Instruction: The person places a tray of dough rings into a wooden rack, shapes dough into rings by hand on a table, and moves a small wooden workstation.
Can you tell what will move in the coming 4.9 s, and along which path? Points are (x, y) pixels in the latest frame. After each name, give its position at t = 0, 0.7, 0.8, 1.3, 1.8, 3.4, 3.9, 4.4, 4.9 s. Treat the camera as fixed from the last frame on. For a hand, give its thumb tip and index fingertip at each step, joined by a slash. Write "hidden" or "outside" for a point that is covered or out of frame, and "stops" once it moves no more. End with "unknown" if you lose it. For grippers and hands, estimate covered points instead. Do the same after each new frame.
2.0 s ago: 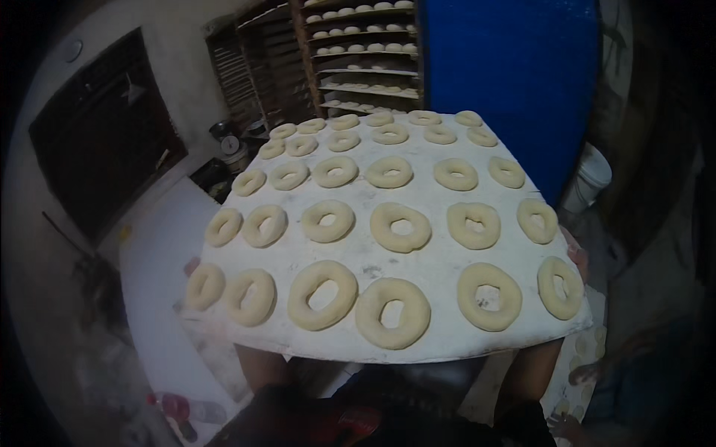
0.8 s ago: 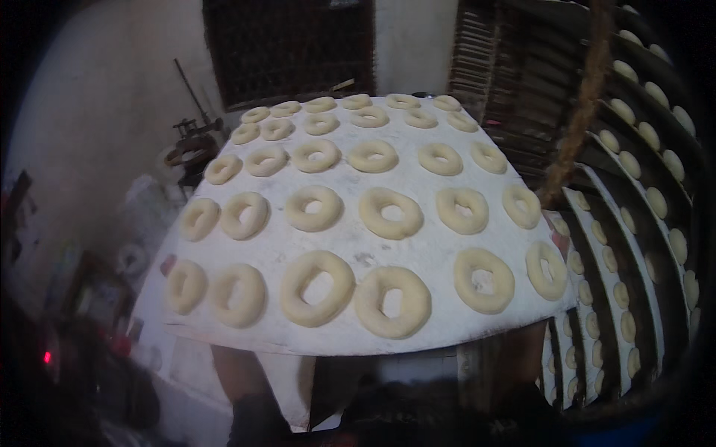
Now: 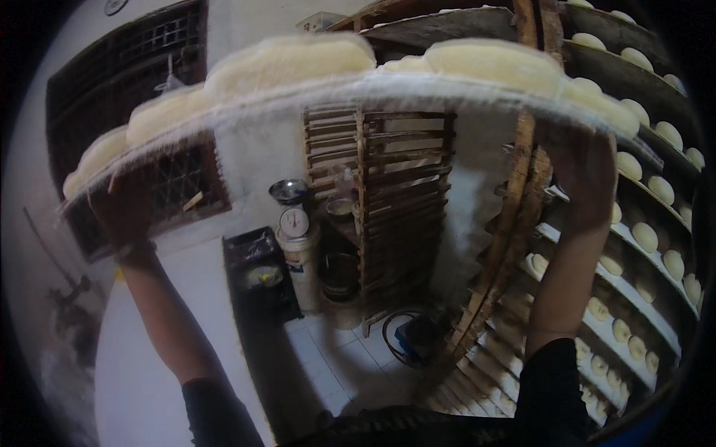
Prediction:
white tray of dough rings: (364, 84) (357, 34) (355, 39) (381, 48) (431, 61) (448, 92) (459, 82) hidden hidden
left hand: (90, 161)/(126, 134) (223, 54)/(248, 49) (230, 54)/(254, 51) (281, 55)/(292, 51) (335, 70)/(349, 64) (384, 76)/(384, 81) (403, 155)/(422, 146) outside unknown

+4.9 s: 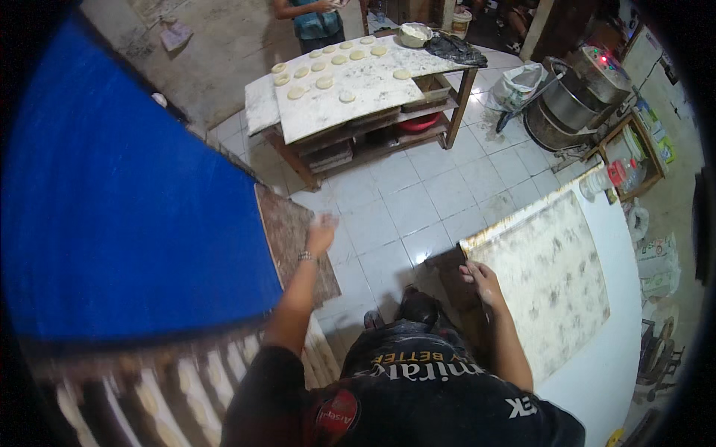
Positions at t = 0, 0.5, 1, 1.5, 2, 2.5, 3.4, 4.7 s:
pale dough piece: (347, 96) (347, 96) (397, 89) (407, 71) (412, 77) (414, 69) (429, 56) (399, 54)
left hand: (343, 217)/(338, 213) (353, 100)/(342, 101) (390, 80)/(390, 71) (409, 56)/(405, 61) (407, 68)/(401, 67) (398, 57)/(409, 71) (418, 41)/(426, 50) (386, 50)/(391, 54)
right hand: (474, 267)/(470, 267) (475, 151)/(472, 155) (411, 75)/(406, 85) (413, 55)/(407, 57) (412, 67)/(407, 66) (412, 49)/(406, 56) (427, 32)/(425, 51) (398, 53)/(397, 59)

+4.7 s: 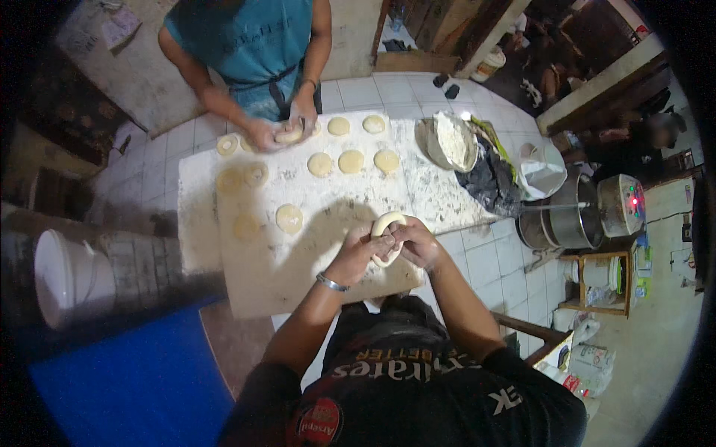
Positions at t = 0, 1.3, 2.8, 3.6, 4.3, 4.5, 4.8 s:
pale dough piece: (388, 238) (348, 203) stops
pale dough piece: hidden (444, 220) (417, 234) (386, 197) stops
pale dough piece: (290, 218) (290, 218) (290, 218) (294, 214) (369, 238) (389, 244) (407, 251)
left hand: (366, 221)/(374, 230) (437, 226)/(430, 221) (398, 234)/(406, 236) (294, 223)/(285, 219) (360, 241)/(354, 231) (382, 246)/(375, 235) (393, 254)/(385, 239)
right hand: (386, 237)/(380, 241) (448, 223)/(440, 213) (412, 238)/(410, 242) (396, 216)/(394, 213) (373, 236)/(370, 226) (388, 246)/(380, 228) (395, 255)/(387, 246)

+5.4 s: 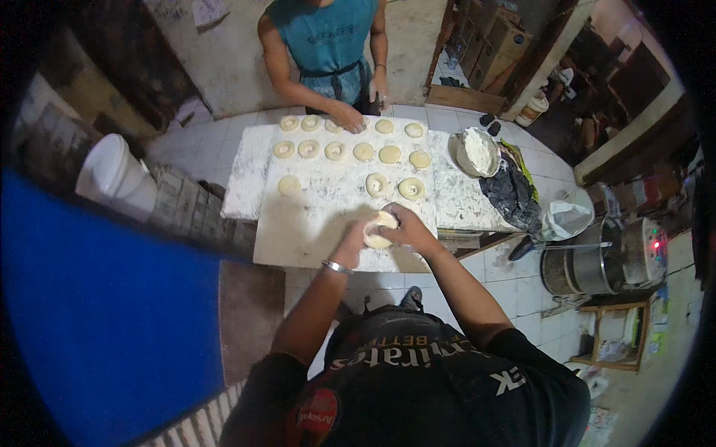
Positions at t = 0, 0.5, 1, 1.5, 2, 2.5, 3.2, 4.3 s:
pale dough piece: (379, 229) (374, 235) (403, 229) (371, 220) (338, 187) stops
pale dough piece: (289, 186) (289, 186) (289, 186) (289, 186) (289, 186) (289, 186) (346, 206) (345, 204)
left hand: (360, 209)/(374, 216) (350, 205)/(378, 213) (380, 202)/(392, 219) (342, 196)/(362, 212) (333, 186)/(336, 186) (323, 186)/(321, 185) (342, 206)/(336, 199) (338, 204)/(344, 201)
right hand: (379, 228)/(379, 222) (378, 204)/(371, 229) (407, 196)/(406, 229) (366, 223)/(367, 225) (339, 181)/(339, 188) (350, 180)/(351, 184) (349, 204)/(350, 205) (348, 207)/(348, 206)

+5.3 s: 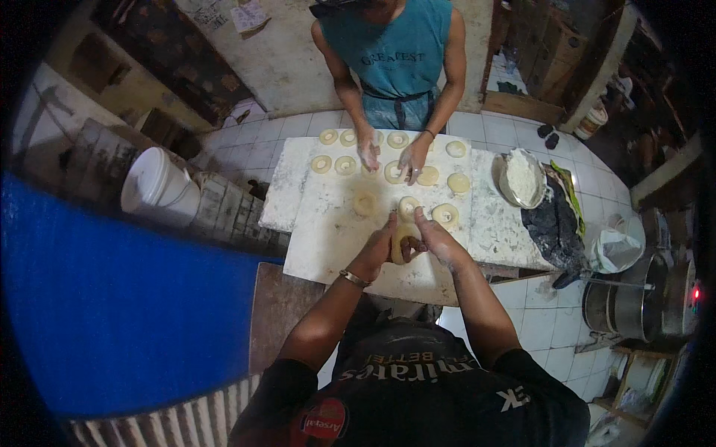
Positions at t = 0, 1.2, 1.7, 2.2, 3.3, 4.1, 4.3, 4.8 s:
pale dough piece: (405, 244) (347, 226) (339, 217) (330, 203) stops
pale dough piece: (459, 183) (459, 183) (459, 183) (459, 183) (405, 275) (422, 294) (457, 299) (490, 274)
left hand: (385, 215)/(404, 235) (324, 203)/(334, 216) (322, 196)/(330, 209) (326, 212)/(319, 201) (397, 274)/(392, 264) (392, 272)/(419, 264) (429, 268)/(448, 271) (455, 248)/(468, 260)
right hand: (412, 212)/(397, 231) (357, 198)/(356, 227) (339, 200)/(346, 222) (382, 215)/(383, 218) (402, 282)/(396, 271) (422, 258)/(415, 287) (455, 255)/(445, 288) (475, 250)/(471, 268)

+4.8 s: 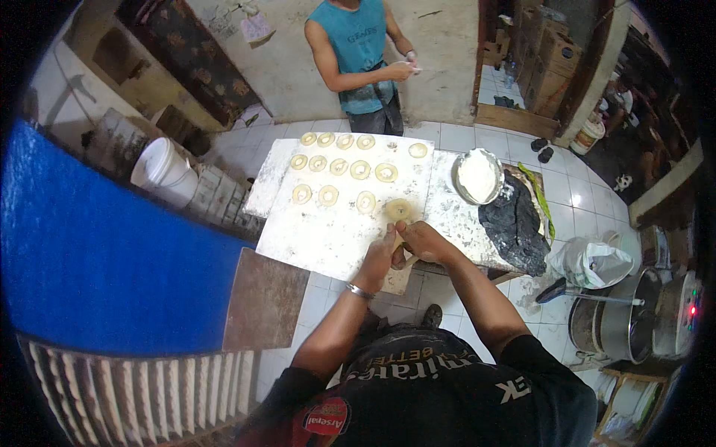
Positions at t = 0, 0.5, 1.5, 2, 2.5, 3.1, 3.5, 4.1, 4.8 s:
pale dough piece: (401, 246) (373, 217) (409, 174) (423, 175) (402, 172) stops
dark flour-dusted cloth: (515, 227) (515, 227) (515, 227) (515, 227) (515, 227) (515, 227) (515, 227) (524, 205) (531, 256)
left hand: (380, 225)/(398, 241) (364, 198)/(379, 207) (399, 181)/(399, 180) (395, 200)/(396, 200) (351, 253)/(354, 254) (347, 235)/(335, 210) (324, 221)/(324, 218) (492, 214)/(500, 218) (517, 226)/(533, 219)
right hand: (393, 226)/(399, 248) (379, 189)/(380, 219) (427, 184)/(421, 187) (424, 188)/(428, 185) (408, 182)/(411, 176) (347, 212)/(330, 227) (398, 241)/(407, 228) (526, 220)/(532, 201) (542, 250)/(522, 231)

